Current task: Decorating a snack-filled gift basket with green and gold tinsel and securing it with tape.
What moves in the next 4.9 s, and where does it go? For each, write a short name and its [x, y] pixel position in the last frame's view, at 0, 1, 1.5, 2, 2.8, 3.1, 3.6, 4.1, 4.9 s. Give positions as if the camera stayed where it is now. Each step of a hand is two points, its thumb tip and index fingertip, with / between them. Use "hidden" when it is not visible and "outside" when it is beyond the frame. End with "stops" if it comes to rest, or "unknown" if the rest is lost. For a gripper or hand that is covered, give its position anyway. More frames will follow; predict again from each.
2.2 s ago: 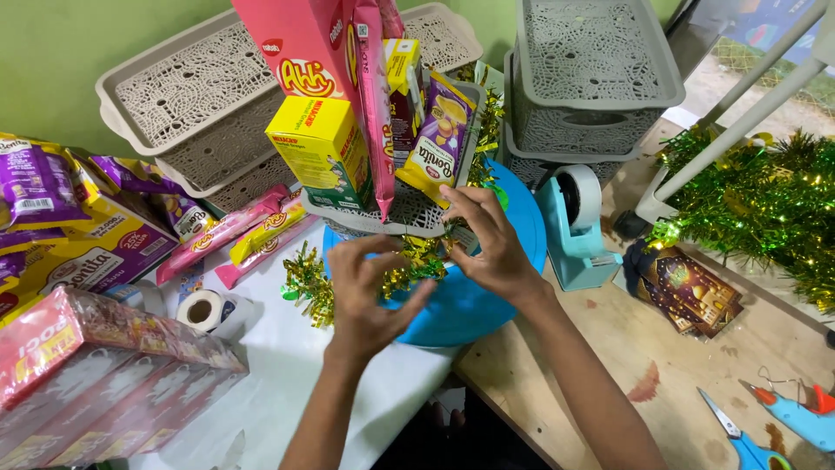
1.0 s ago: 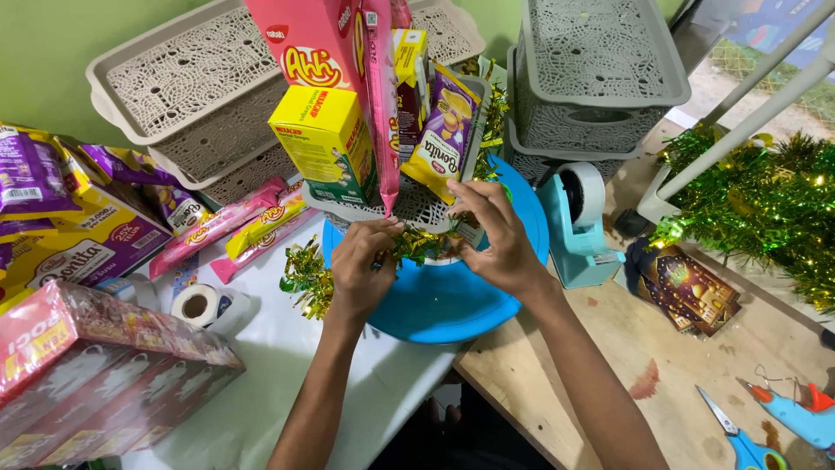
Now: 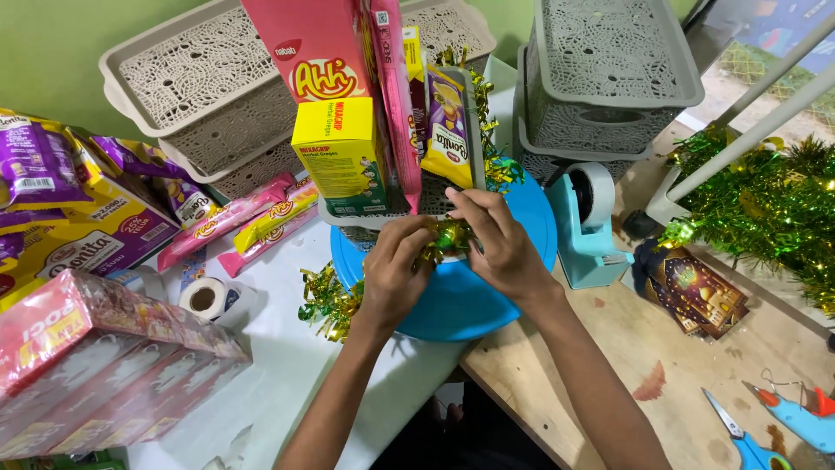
green and gold tinsel garland: [444, 239] [436, 244] [416, 242] [416, 242] [410, 249] [408, 249] [409, 247] [377, 263] [363, 252]
left hand: [434, 237]/[436, 232] [414, 274]/[408, 259] [371, 237]/[346, 230] [369, 223]/[376, 223] [400, 227]/[406, 234] [398, 229]/[402, 239] [403, 232]/[400, 237] [393, 332]/[381, 336] [323, 249]/[279, 259]
right hand: [474, 229]/[447, 193] [476, 233]/[449, 194] [475, 233]/[447, 195] [472, 239]/[448, 193] [426, 233]/[403, 204] [425, 225]/[399, 204] [427, 224]/[401, 201] [433, 230]/[412, 206] [437, 229]/[405, 202]

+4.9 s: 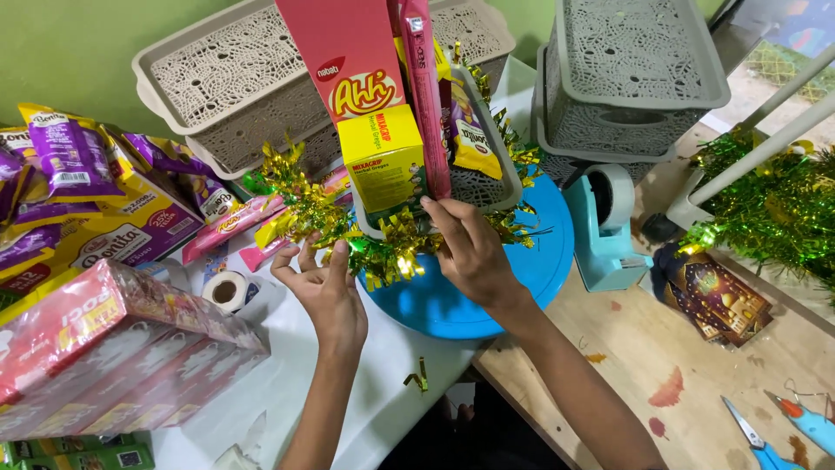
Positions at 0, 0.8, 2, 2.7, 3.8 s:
green and gold tinsel garland: [378, 248] [407, 171] [390, 170] [404, 166] [403, 164]
left hand: [339, 244]/[296, 253] [376, 183]/[380, 163] [358, 165]/[345, 147] [363, 112]/[391, 98] [383, 115]/[395, 114]
right hand: [451, 227]/[420, 199] [429, 224]/[417, 199] [430, 224]/[423, 202] [441, 230]/[428, 199] [432, 239]/[436, 194]

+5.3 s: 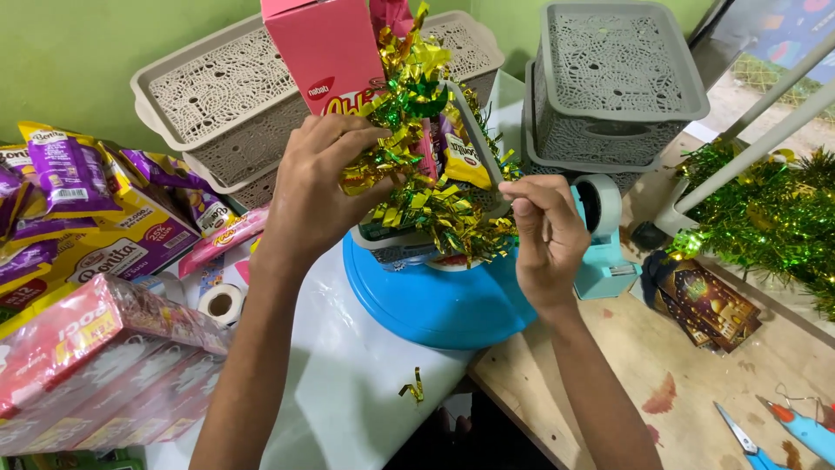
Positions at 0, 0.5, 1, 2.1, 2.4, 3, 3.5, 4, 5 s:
snack-filled grey gift basket: [420, 167] [413, 170] [412, 172] [412, 170] [414, 169] [415, 168] [415, 166] [419, 168] [428, 145]
green and gold tinsel garland: [415, 196] [406, 201] [404, 200] [405, 195] [407, 194] [404, 194] [382, 190] stops
left hand: [402, 184]/[387, 135] [401, 184]/[386, 139] [400, 184]/[384, 141] [401, 180]/[390, 145] [399, 181]/[390, 145] [394, 181]/[383, 132] [287, 226]/[275, 224] [381, 265]/[360, 238] [372, 222]/[361, 208]
right hand: [522, 202]/[505, 191] [449, 163]/[508, 43] [412, 150]/[440, 133] [408, 156]/[429, 149] [440, 153]/[442, 155] [450, 174]/[425, 159] [553, 182]/[543, 164] [533, 221]/[532, 184] [546, 183]/[538, 160]

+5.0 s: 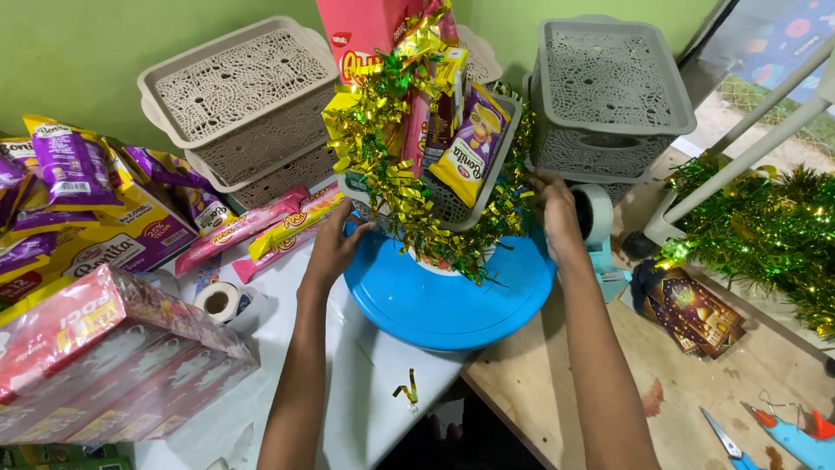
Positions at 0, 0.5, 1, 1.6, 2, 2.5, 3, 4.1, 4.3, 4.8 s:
snack-filled grey gift basket: [431, 150] [429, 149] [434, 137] [436, 131] [434, 131] [435, 130] [432, 135] [435, 145] stops
green and gold tinsel garland: [391, 183] [391, 183] [376, 178] [374, 170] [369, 170] [370, 170] [353, 187] [344, 199] [339, 197] [331, 190]
left hand: [373, 224]/[363, 210] [371, 235]/[362, 192] [355, 185]/[348, 164] [373, 183]/[348, 162] [353, 187]/[342, 153] [353, 170]/[336, 149] [332, 174]/[332, 158] [291, 199]/[321, 200] [356, 220]/[346, 210] [345, 217]/[346, 204]
right hand: [544, 190]/[536, 169] [548, 143]/[535, 146] [543, 146]/[538, 151] [535, 148]/[532, 152] [534, 151]/[531, 152] [537, 153]/[535, 155] [539, 161]/[542, 162] [548, 183]/[545, 179] stops

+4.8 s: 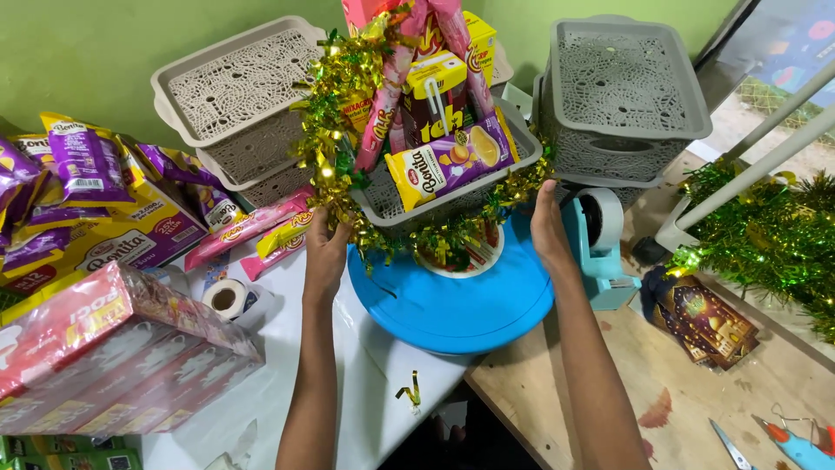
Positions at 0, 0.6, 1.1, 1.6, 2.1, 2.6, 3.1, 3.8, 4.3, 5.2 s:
green and gold tinsel garland: [334, 189] [320, 185] [318, 183] [319, 183] [315, 189] [316, 191] [313, 188] [315, 188] [322, 179] [322, 165]
left hand: [348, 217]/[349, 204] [321, 211]/[326, 189] [323, 212]/[321, 194] [321, 209]/[330, 199] [318, 223]/[320, 206] [312, 215]/[317, 206] [309, 216]/[303, 199] [314, 209]/[302, 193] [334, 201]/[333, 189] [321, 189]/[337, 198]
right hand: [552, 180]/[545, 178] [553, 179]/[544, 179] [556, 176]/[551, 175] [541, 169]/[552, 169] [548, 178]/[574, 178] [556, 181]/[555, 207] [535, 206]/[537, 188] [547, 195]/[546, 191] [545, 191]/[547, 200] [542, 195]/[541, 194]

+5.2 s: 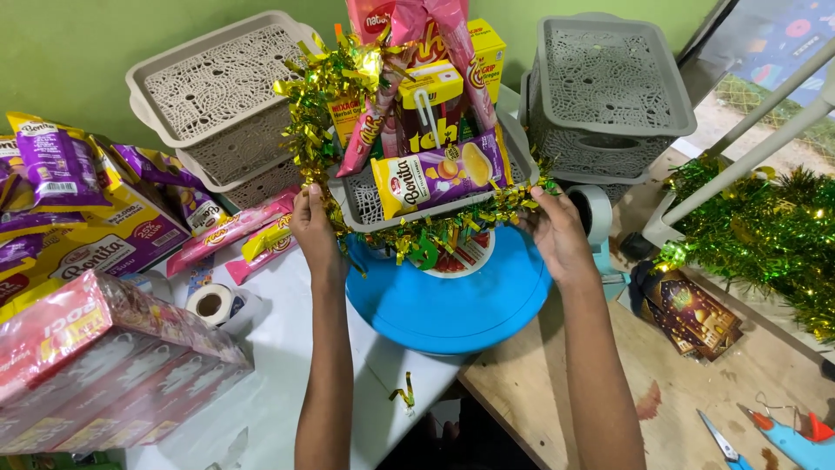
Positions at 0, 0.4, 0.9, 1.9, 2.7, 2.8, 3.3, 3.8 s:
green and gold tinsel garland: [313, 163] [314, 158] [315, 181] [324, 186] [346, 177] [344, 173] [348, 173] [351, 176]
left hand: [312, 188]/[329, 197] [330, 182]/[326, 186] [279, 179]/[261, 169] [315, 92]/[328, 73] [335, 108]/[331, 107] [335, 106]/[331, 107] [331, 110]/[332, 112] [331, 120]/[324, 117]
right hand: [536, 192]/[535, 191] [538, 190]/[535, 189] [561, 178]/[569, 179] [535, 185]/[540, 180] [532, 180]/[542, 176] [531, 181]/[540, 177] [523, 187]/[537, 177] [521, 192]/[535, 181]

